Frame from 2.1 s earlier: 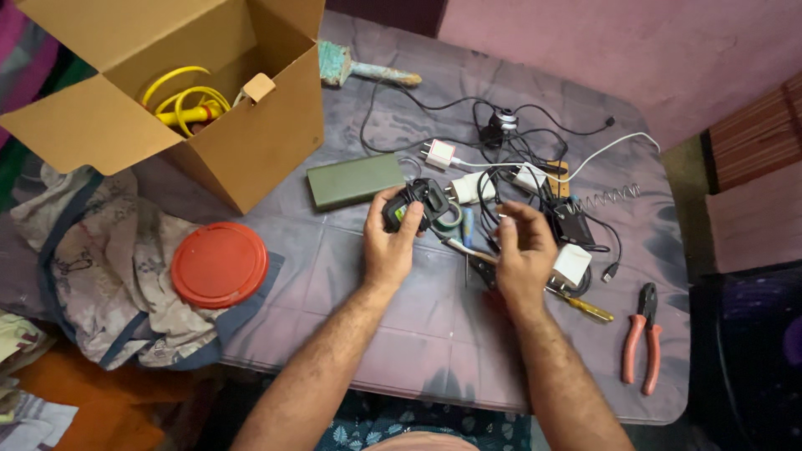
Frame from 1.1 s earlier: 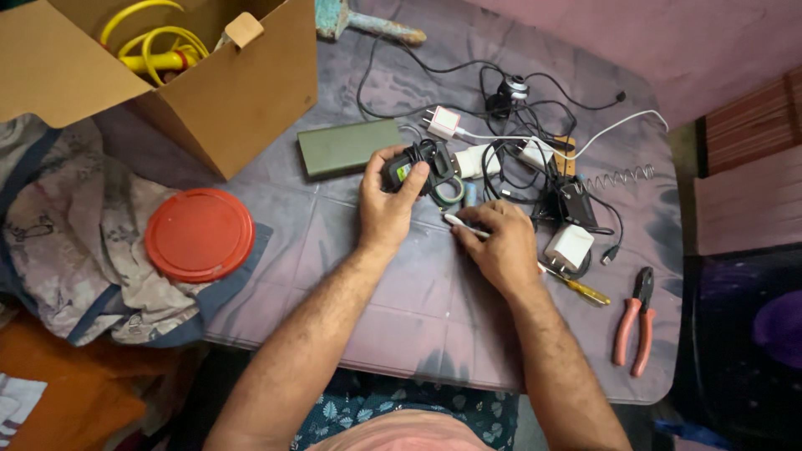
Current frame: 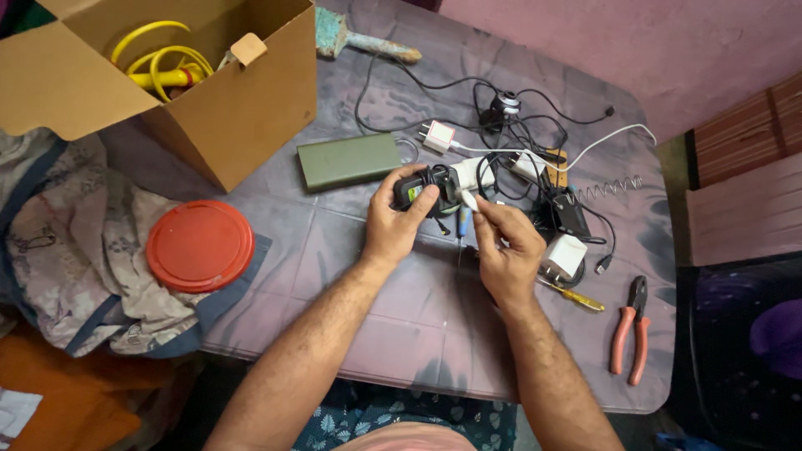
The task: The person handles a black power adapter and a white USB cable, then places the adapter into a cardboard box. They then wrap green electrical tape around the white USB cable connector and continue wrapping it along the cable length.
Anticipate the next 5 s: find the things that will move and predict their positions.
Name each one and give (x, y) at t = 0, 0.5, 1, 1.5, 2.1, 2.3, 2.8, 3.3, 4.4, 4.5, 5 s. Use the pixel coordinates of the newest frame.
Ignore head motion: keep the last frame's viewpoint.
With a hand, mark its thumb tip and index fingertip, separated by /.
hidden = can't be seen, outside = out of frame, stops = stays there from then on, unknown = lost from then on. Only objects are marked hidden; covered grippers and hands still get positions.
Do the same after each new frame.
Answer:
white-headed toothbrush: (479, 213) (471, 238) (473, 249) (467, 233) (452, 238) (452, 240) (458, 241) stops
left hand: (433, 190)/(424, 169) (415, 179)/(414, 165) (424, 184)/(435, 179) (413, 179)/(417, 183) (422, 183)/(424, 184) (425, 184)/(425, 180) (426, 183)/(425, 182) (429, 188)/(428, 184) (435, 186)/(427, 175) stops
right hand: (477, 215)/(481, 199) (444, 240)/(457, 213) (447, 231)/(456, 222) (473, 231)/(458, 216) (449, 236)/(446, 226) stops

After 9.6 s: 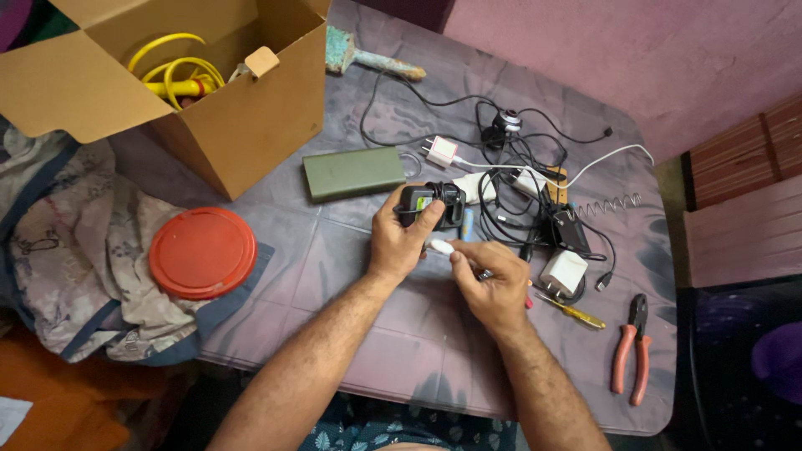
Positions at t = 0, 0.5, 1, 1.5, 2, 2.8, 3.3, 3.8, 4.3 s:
right hand: (455, 255)/(452, 244) (460, 252)/(456, 242) (462, 247)/(458, 237) (462, 249)/(458, 239) (460, 248)/(457, 240) (463, 244)/(462, 234) (459, 248)/(457, 239) (459, 248)/(457, 238) (467, 242)/(464, 229)

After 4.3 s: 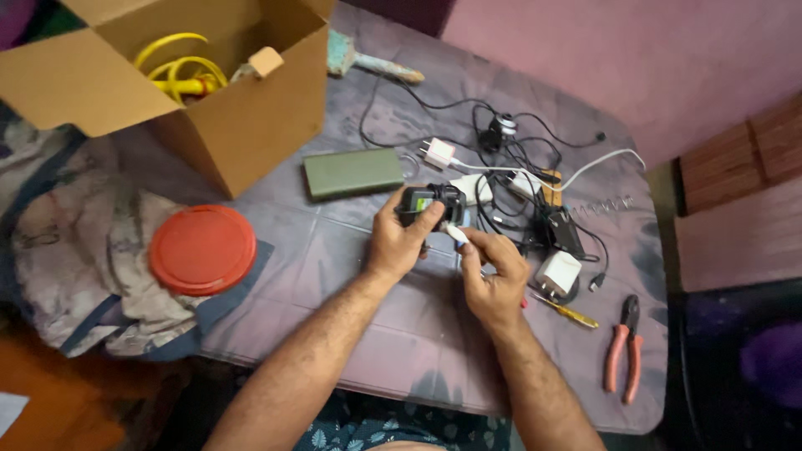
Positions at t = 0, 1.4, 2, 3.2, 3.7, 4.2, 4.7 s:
black power adapter with wrapped cord: (432, 207) (314, 53) (340, 94) (347, 89) (360, 93) (347, 98) (349, 110)
white-headed toothbrush: (469, 247) (483, 231) (416, 216) (416, 209) (418, 212) (415, 215) (419, 207)
open cardboard box: (209, 81) (255, 71) (294, 89) (304, 122) (303, 121) (292, 120) (303, 120)
olive green power bank: (353, 173) (353, 173) (374, 173) (367, 203) stops
left hand: (437, 206)/(433, 196) (338, 75)/(284, 42) (367, 127)/(320, 89) (352, 119)/(349, 104) (349, 118)/(337, 100) (333, 116)/(324, 117) (357, 142)/(315, 132)
right hand: (469, 244)/(466, 231) (474, 235)/(475, 217) (393, 216)/(431, 137) (390, 189)/(399, 174) (390, 190)/(398, 176) (389, 192)/(397, 178) (393, 188)/(402, 174)

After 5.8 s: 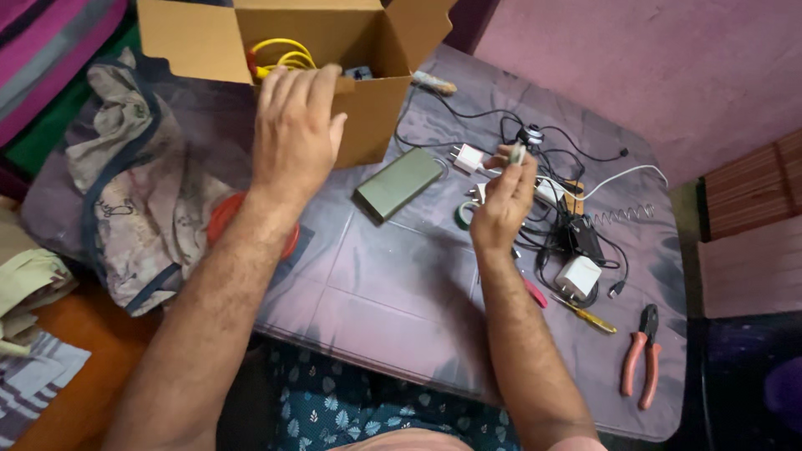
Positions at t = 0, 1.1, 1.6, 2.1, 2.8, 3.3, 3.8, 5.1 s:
white-headed toothbrush: (515, 158) (536, 197) (526, 196) (511, 204) (514, 201) (500, 198) stops
open cardboard box: (328, 78) (337, 96) stops
green electrical tape roll: (466, 215) (480, 214) (481, 200) (501, 203) (503, 201) (486, 196) (473, 198) (476, 199)
left hand: (346, 117)/(334, 65) (477, 232)/(476, 207) (486, 216)/(476, 208) (483, 215)/(490, 207) (484, 212)/(492, 206) (471, 192)/(482, 193) (464, 186)/(477, 188) (468, 194)/(482, 183)
right hand: (514, 163)/(503, 148) (534, 199)/(534, 200) (522, 196)/(515, 214) (500, 208)/(504, 192) (504, 207)/(500, 190) (502, 206)/(499, 189) (497, 207)/(498, 195) (496, 207)/(500, 192)

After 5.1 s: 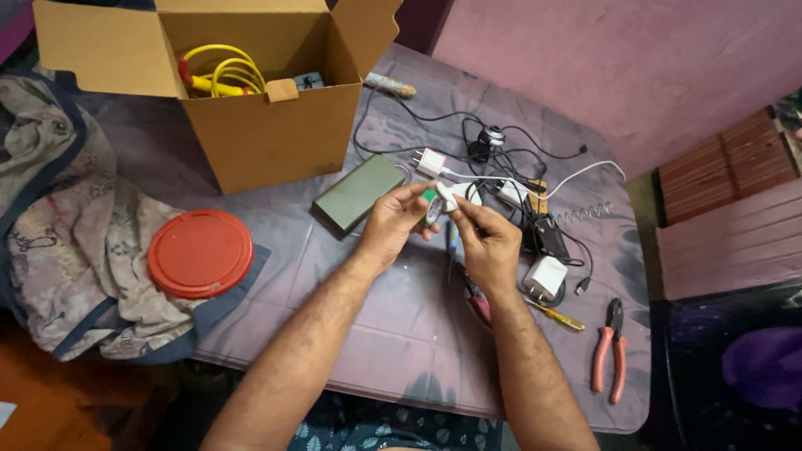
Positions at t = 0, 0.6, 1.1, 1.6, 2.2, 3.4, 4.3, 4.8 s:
white-headed toothbrush: (452, 205) (443, 224) (445, 218) (449, 217) (448, 219) (457, 231) (487, 201) (446, 203)
left hand: (424, 201)/(439, 187) (403, 185)/(428, 193) (409, 189)/(433, 198) (410, 187)/(433, 198) (412, 190)/(435, 203) (422, 197)/(443, 197) (402, 182)/(433, 188) (405, 184)/(433, 190)
right hand: (454, 212)/(457, 196) (444, 230)/(439, 216) (447, 224)/(446, 212) (449, 222)/(450, 210) (449, 223)/(448, 211) (434, 228)/(439, 208) (484, 210)/(480, 184) (449, 215)/(447, 193)

